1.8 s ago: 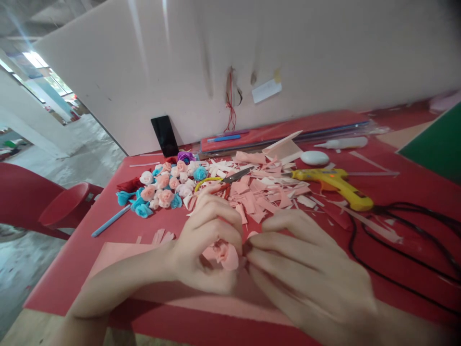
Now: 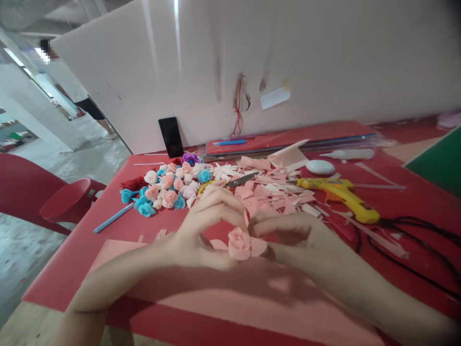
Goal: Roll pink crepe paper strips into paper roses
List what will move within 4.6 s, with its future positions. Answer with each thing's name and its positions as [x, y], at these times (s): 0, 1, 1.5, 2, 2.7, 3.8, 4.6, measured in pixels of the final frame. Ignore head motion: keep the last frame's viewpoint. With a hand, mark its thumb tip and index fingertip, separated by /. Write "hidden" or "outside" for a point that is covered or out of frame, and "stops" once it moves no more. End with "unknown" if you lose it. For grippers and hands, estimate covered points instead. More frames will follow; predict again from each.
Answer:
pink crepe paper rose: [241, 244] [249, 238] [246, 241] [243, 251] [246, 253] [253, 243] [247, 250]
left hand: [250, 239]/[245, 239] [251, 241]/[260, 227] [253, 246]/[261, 226] [247, 249]/[265, 236] [250, 255]/[258, 228] [253, 247]/[256, 225] [270, 277]/[266, 244]
right hand: [249, 242]/[250, 252] [242, 241]/[244, 242] [240, 252]/[246, 241] [239, 254]/[237, 250] [241, 259]/[247, 263] [238, 262]/[251, 268] [241, 260]/[241, 256]

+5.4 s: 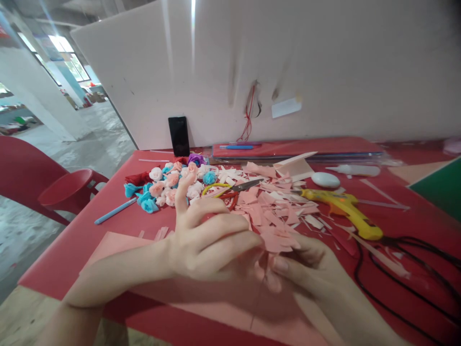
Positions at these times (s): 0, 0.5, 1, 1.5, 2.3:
pink crepe paper rose: [277, 241] [274, 238] [271, 239] [270, 235] [263, 242]
left hand: [260, 241]/[253, 247] [248, 223]/[253, 228] [244, 226]/[250, 235] [248, 231]/[253, 230] unknown
right hand: [257, 265]/[275, 268] [263, 250]/[273, 261] [256, 251]/[274, 257] [249, 252]/[264, 249] [240, 253]/[259, 250]

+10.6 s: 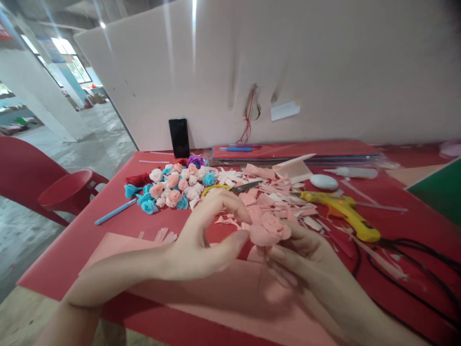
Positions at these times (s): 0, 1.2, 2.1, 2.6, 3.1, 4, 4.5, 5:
pink crepe paper rose: [268, 233] [268, 246] [258, 263] [260, 262] [266, 272] [259, 293] [256, 279] [250, 272]
left hand: [244, 227]/[246, 229] [261, 251]/[265, 243] [252, 255]/[273, 248] [251, 271]/[276, 243] [259, 255]/[259, 254] [279, 269]/[262, 289] [266, 262]/[252, 282] [272, 244]/[246, 281]
right hand: [258, 245]/[261, 242] [245, 267]/[262, 258] [250, 264]/[257, 265] [300, 268]/[262, 262] unknown

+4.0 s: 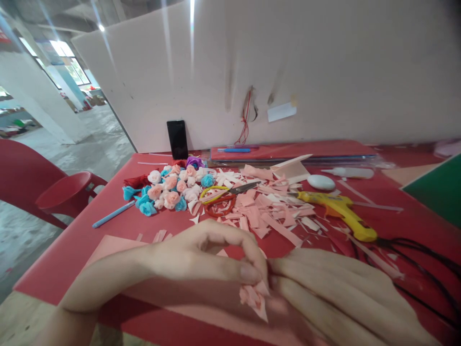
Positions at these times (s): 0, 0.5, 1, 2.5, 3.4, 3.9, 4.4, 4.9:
pink crepe paper rose: [255, 295] [252, 281] [246, 274] [276, 229] [262, 243] [269, 267] [271, 239] [266, 232]
left hand: [273, 271]/[258, 291] [262, 264]/[248, 284] [267, 246]/[242, 283] [250, 228]/[257, 216] [251, 260]/[258, 267] [247, 234]/[253, 237] [266, 248]/[261, 244] [261, 246]/[264, 245]
right hand: [273, 291]/[252, 293] [281, 260]/[247, 273] [274, 251]/[256, 265] [267, 241]/[267, 249] [249, 267]/[253, 262] [263, 258]/[253, 260] [255, 246]/[268, 246] [247, 249]/[257, 251]

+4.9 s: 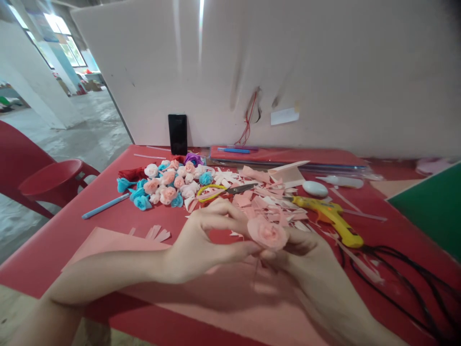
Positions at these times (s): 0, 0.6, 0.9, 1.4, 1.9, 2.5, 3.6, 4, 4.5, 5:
pink crepe paper rose: [267, 234] [271, 252] [274, 263] [279, 245] [278, 247] [281, 248] [273, 239] [272, 239] [270, 244] [267, 240]
left hand: [261, 247]/[265, 246] [259, 265]/[269, 270] [260, 277]/[267, 283] [268, 256]/[258, 249] [268, 243]/[258, 256] [274, 250]/[260, 258] [261, 239]/[251, 239] [265, 239]/[251, 239] [263, 249]/[255, 241] [267, 258]/[253, 239]
right hand: [247, 249]/[257, 252] [252, 272]/[254, 276] [259, 287]/[258, 296] [272, 273]/[267, 287] [269, 269]/[262, 286] [253, 259]/[260, 275] [250, 251]/[256, 247] [253, 253]/[252, 250] [246, 258]/[246, 255] [242, 263]/[244, 255]

